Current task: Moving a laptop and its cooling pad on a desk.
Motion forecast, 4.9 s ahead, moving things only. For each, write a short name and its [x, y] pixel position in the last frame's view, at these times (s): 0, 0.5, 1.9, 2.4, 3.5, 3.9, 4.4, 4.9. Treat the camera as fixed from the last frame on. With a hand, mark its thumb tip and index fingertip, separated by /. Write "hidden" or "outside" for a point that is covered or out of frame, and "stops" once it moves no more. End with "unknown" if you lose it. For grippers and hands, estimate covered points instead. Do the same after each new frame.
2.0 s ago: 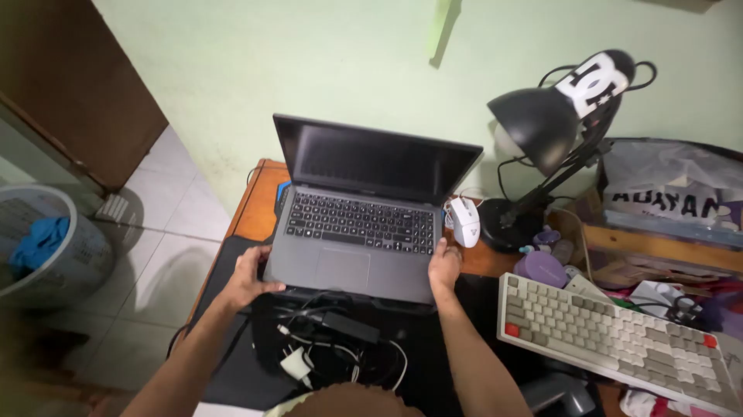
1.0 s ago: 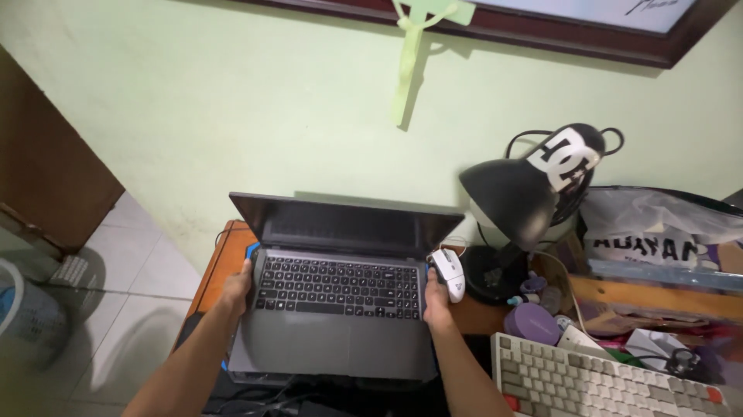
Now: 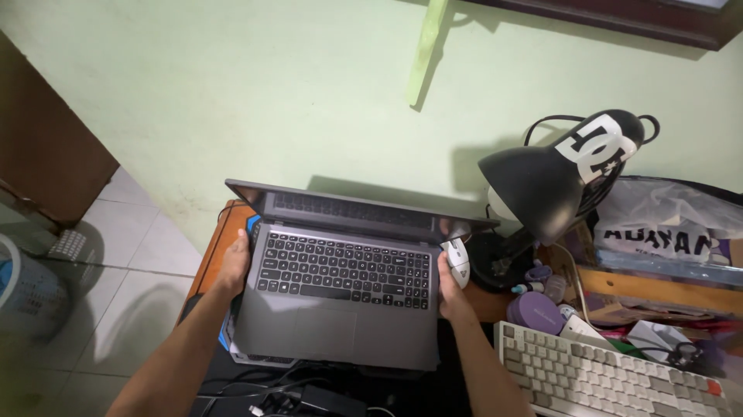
gray ASUS laptop: [347, 266] [344, 266] [331, 287] [326, 292] [326, 286] [322, 277] [323, 280] [320, 283]
black and blue cooling pad: [251, 227] [247, 226] [344, 219] [344, 223] [344, 223] [340, 218] [346, 215] [342, 220]
left hand: [240, 229]/[260, 237] [237, 229]/[257, 235] [231, 223]/[243, 222] [231, 234]/[236, 261] [232, 231]/[239, 227] [231, 239]/[242, 241] stops
right hand: [444, 253]/[418, 262] [448, 251]/[424, 250] [438, 262]/[421, 261] [439, 264]/[425, 260] [438, 254]/[425, 248] [428, 261]/[423, 265] [436, 269]/[427, 266] [431, 268]/[417, 266]

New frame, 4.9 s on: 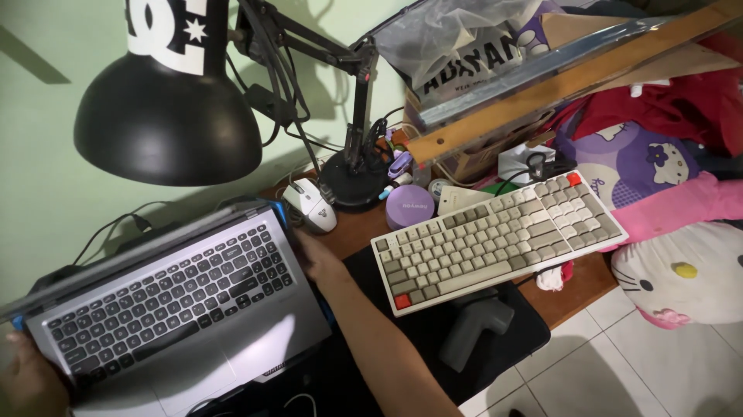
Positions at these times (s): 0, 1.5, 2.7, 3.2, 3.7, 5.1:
gray ASUS laptop: [169, 315] [229, 257] [253, 253] [252, 254] [250, 268] [207, 332]
black and blue cooling pad: [151, 239] [102, 283] [142, 294] [139, 289] [127, 290] [163, 259]
left hand: [16, 342]/[50, 330] [103, 290]/[134, 307] [122, 292]/[144, 304] [127, 300]/[142, 300] [125, 284]/[137, 297] outside/[13, 356]
right hand: [289, 225]/[278, 231] [315, 198]/[316, 191] [328, 195]/[348, 212] [330, 199]/[350, 206] [329, 207]/[342, 213] [323, 171]/[302, 190]

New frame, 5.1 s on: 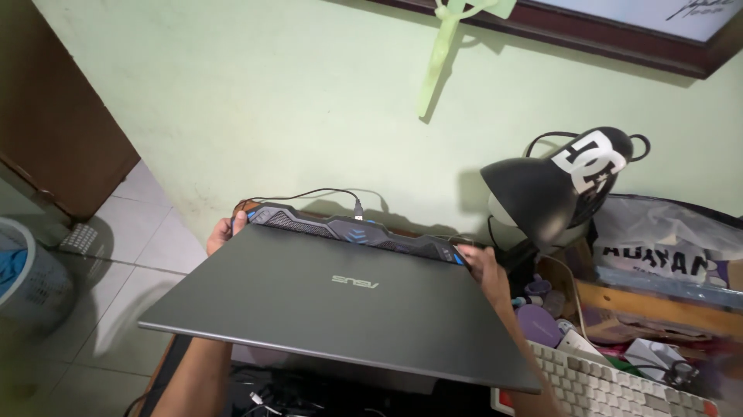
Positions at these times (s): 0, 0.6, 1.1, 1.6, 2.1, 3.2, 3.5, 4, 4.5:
gray ASUS laptop: [348, 301] [339, 310] [339, 308] [346, 306] [348, 289] [350, 267] [349, 269] [351, 276] [352, 281]
black and blue cooling pad: [358, 234] [351, 237] [350, 236] [355, 235] [358, 226] [255, 219] [259, 222] [261, 232] [266, 241]
black USB cable: [308, 193] [310, 194] [310, 191] [230, 218] stops
left hand: [241, 212]/[246, 231] [231, 214]/[239, 229] [231, 217]/[237, 231] [236, 216]/[244, 232] [243, 209]/[249, 225] [267, 215]/[260, 229] [268, 219]/[261, 233] [268, 225]/[263, 239] [273, 231]/[263, 246]
right hand: [491, 248]/[460, 249] [351, 200]/[351, 205] [353, 208]/[354, 209] [382, 222]/[380, 225] [472, 246]/[447, 246] [445, 262]/[438, 259] [442, 263]/[435, 261] [443, 267]/[441, 273] [442, 270]/[433, 274]

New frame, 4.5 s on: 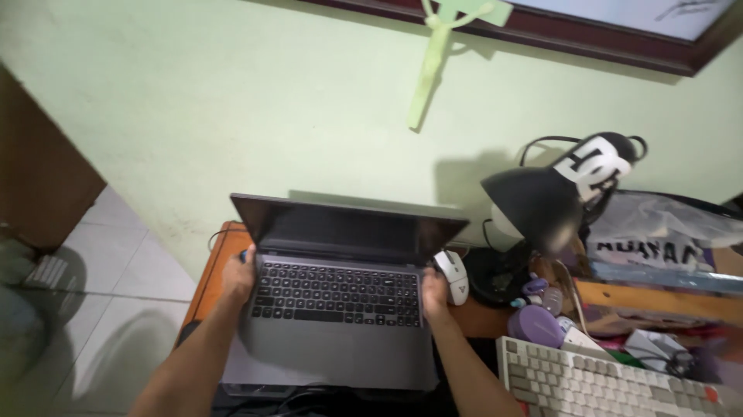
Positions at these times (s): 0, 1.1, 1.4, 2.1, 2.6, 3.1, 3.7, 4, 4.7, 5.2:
gray ASUS laptop: [337, 290] [326, 271] stops
black and blue cooling pad: [244, 256] [197, 301] stops
black USB cable: [212, 237] [212, 237] [212, 246] [178, 287] [126, 273] [123, 288] [131, 280] [138, 258] [174, 233] [175, 235]
left hand: [252, 243]/[243, 259] [192, 245]/[182, 242] [204, 269]/[209, 244] [136, 339]/[134, 339] [139, 297]/[138, 304] [144, 303]/[150, 309] [157, 320]/[162, 303] [178, 291]/[176, 283] [232, 254]/[232, 247] [237, 258]/[236, 250]
right hand: [427, 269]/[419, 274] [461, 308]/[453, 306] [499, 385]/[493, 377] [303, 339]/[302, 332] [150, 339]/[155, 323] [132, 330]/[138, 320] [186, 319]/[183, 313] [225, 309]/[230, 296] [307, 332]/[314, 321] [304, 332]/[313, 321]

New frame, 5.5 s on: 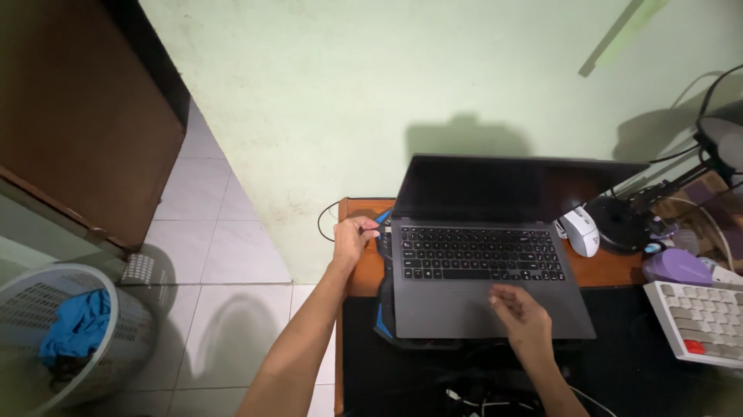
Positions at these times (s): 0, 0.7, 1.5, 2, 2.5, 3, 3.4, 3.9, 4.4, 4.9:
black USB cable: [319, 218] [321, 221] [323, 219] [325, 217] [324, 214] [323, 212] [329, 212] [330, 220] stops
left hand: [376, 234]/[374, 225] [374, 239]/[374, 232] [380, 229]/[378, 221] [382, 233]/[380, 223] [380, 229]/[377, 221] [380, 222]/[376, 214] [386, 216]/[387, 205] [387, 239]/[388, 230] [382, 261]/[381, 252] [385, 262]/[384, 254]
right hand: [496, 299]/[496, 288] [501, 304]/[502, 293] [498, 314]/[498, 303] [496, 318]/[497, 307] [491, 316]/[491, 305] [453, 340]/[450, 305] [442, 346]/[437, 309] [438, 342]/[434, 307] stops

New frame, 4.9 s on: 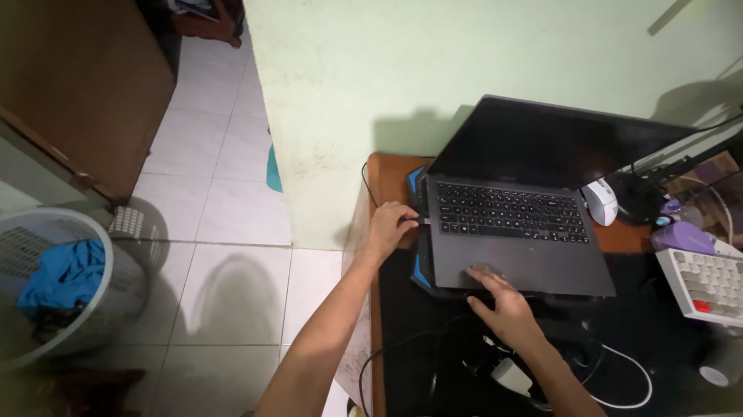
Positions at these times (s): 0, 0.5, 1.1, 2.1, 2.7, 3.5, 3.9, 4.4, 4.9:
black USB cable: [366, 182] [369, 183] [369, 184] [355, 165] [390, 128] [359, 181] stops
left hand: [416, 224]/[415, 217] [417, 228]/[417, 219] [409, 231]/[409, 222] [389, 193]/[391, 182] [391, 96]/[392, 84] [415, 228]/[414, 220] [415, 223]/[415, 215] [419, 223]/[418, 215] [414, 215]/[409, 216]

